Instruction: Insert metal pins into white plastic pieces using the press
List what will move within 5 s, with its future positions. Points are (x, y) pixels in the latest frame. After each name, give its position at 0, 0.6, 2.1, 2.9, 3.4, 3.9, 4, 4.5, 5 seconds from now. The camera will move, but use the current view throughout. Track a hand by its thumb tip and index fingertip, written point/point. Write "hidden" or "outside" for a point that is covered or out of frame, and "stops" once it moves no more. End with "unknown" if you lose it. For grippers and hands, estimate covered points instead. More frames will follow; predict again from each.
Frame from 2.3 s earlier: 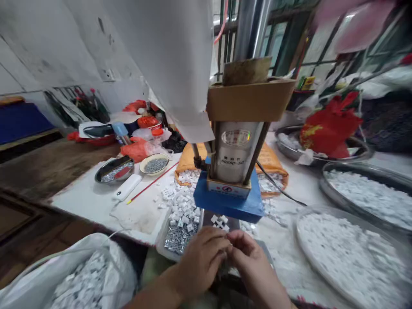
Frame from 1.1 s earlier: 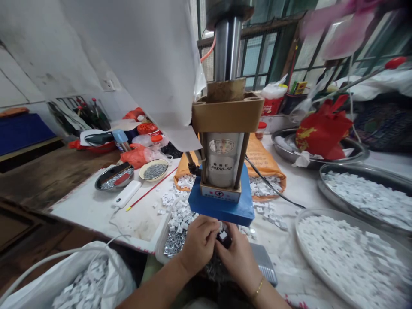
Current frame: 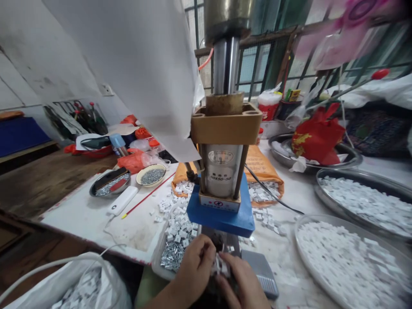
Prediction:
white plastic block assembly: (220, 265) (219, 250) (217, 238) stops
left hand: (213, 247)/(216, 256) (211, 244)/(215, 243) (188, 250)/(190, 254) stops
right hand: (224, 272)/(219, 252) (219, 252)/(220, 250) (225, 269)/(222, 260) (226, 261)/(226, 272) (227, 262)/(228, 269) stops

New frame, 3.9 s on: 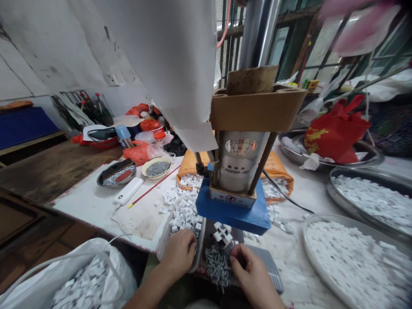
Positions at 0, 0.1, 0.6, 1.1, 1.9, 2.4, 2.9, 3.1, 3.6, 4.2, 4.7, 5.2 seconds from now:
right hand: (232, 256)/(233, 261) (232, 256)/(233, 262) (232, 256)/(233, 262) (232, 256)/(232, 261) (232, 255)/(232, 262) (232, 257)/(232, 264) (232, 256)/(233, 263) (231, 256)/(232, 263) (232, 256)/(233, 263) (235, 258)/(234, 259) (236, 257)/(233, 258) (237, 251)/(238, 253)

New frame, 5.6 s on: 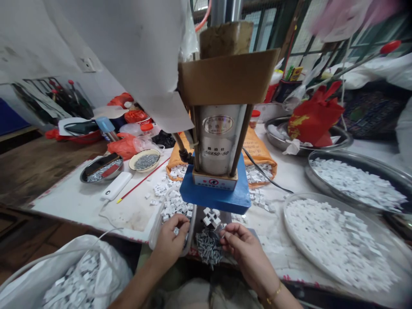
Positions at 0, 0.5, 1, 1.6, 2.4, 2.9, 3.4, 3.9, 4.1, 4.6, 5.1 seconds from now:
small metal pin: hidden (217, 236) (214, 235) (213, 238) (211, 239) (213, 236) (207, 236) (208, 242) (212, 239) stops
left hand: (186, 223)/(189, 226) (211, 242)/(217, 243) (211, 237)/(214, 245) (208, 240)/(214, 245) (206, 237)/(212, 243) (210, 239)/(213, 246) (203, 237)/(210, 243) (205, 235)/(209, 238) (210, 239)/(212, 242) (214, 242)/(215, 244) (211, 242)/(217, 241)
right hand: (224, 231)/(227, 230) (219, 233)/(223, 231) (215, 236)/(219, 231) (215, 238)/(216, 230) (213, 240)/(216, 233) (217, 234)/(222, 230) (217, 237)/(222, 230) (210, 242)/(215, 234) (212, 244)/(216, 235) (215, 237)/(218, 233) (216, 236)/(218, 233)

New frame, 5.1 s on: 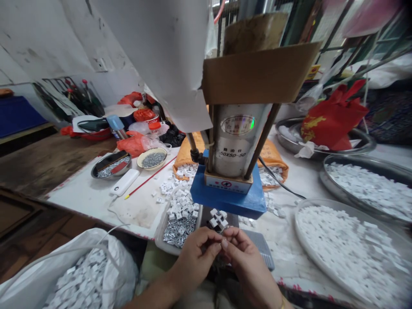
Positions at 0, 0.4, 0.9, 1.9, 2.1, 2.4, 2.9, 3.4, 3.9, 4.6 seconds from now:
left hand: (218, 245)/(224, 244) (219, 244)/(225, 245) (218, 243)/(225, 248) (218, 243)/(224, 248) (218, 243)/(224, 248) (218, 242)/(224, 248) (217, 243)/(224, 247) (213, 239)/(219, 238) (217, 243)/(224, 244) (213, 237)/(214, 237)
right hand: (223, 239)/(225, 236) (223, 238)/(225, 236) (225, 238)/(226, 239) (226, 236)/(227, 240) (226, 236)/(227, 240) (226, 236)/(227, 240) (226, 236)/(228, 241) (223, 239)/(226, 240) (222, 240)/(224, 238) (247, 199)/(247, 199)

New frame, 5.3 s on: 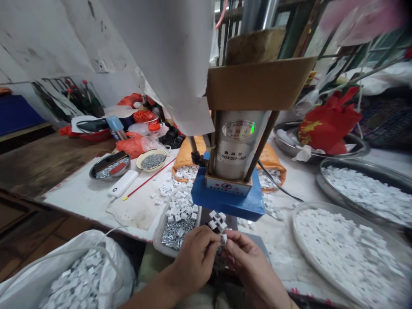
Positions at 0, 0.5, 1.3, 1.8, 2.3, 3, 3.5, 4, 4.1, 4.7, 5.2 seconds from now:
white plastic block assembly: (218, 221) (218, 221) (219, 220) (221, 223) (223, 223) (221, 222) (223, 224) (218, 234) (217, 236) (209, 250) (169, 265)
left hand: (218, 242)/(222, 249) (212, 248)/(223, 246) (210, 219)/(218, 220) (215, 217)/(220, 221) (214, 221)/(221, 225) (216, 223)/(220, 217) (215, 227)/(221, 234) (214, 201)/(216, 199) (212, 194)/(211, 192) (207, 247)/(204, 238) (167, 257)/(170, 250)
right hand: (226, 242)/(224, 237) (221, 243)/(215, 240) (219, 227)/(219, 214) (216, 229)/(215, 217) (237, 249)/(235, 229) (230, 235)/(224, 234) (229, 245)/(228, 224) (229, 242)/(228, 226) (228, 242)/(227, 226) (217, 258)/(213, 250) (203, 276)/(199, 265)

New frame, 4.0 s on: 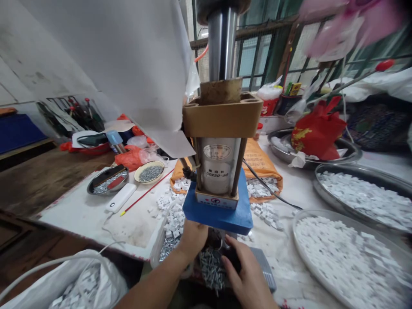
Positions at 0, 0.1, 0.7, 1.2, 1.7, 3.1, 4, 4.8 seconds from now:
white plastic block assembly: (214, 248) (213, 252) (206, 268) (164, 286) hidden hidden hidden hidden
small metal pin: hidden hidden hidden hidden hidden (219, 257) (221, 264) (223, 264)
left hand: (209, 214)/(212, 212) (206, 207)/(206, 204) (202, 264)/(200, 254) (162, 277)/(166, 269) (123, 287)/(133, 275) (214, 256)/(218, 263) (219, 261)/(220, 265) (223, 265)/(226, 266)
right hand: (227, 257)/(225, 239) (225, 257)/(224, 239) (214, 275)/(209, 267) (200, 297)/(196, 285) unknown

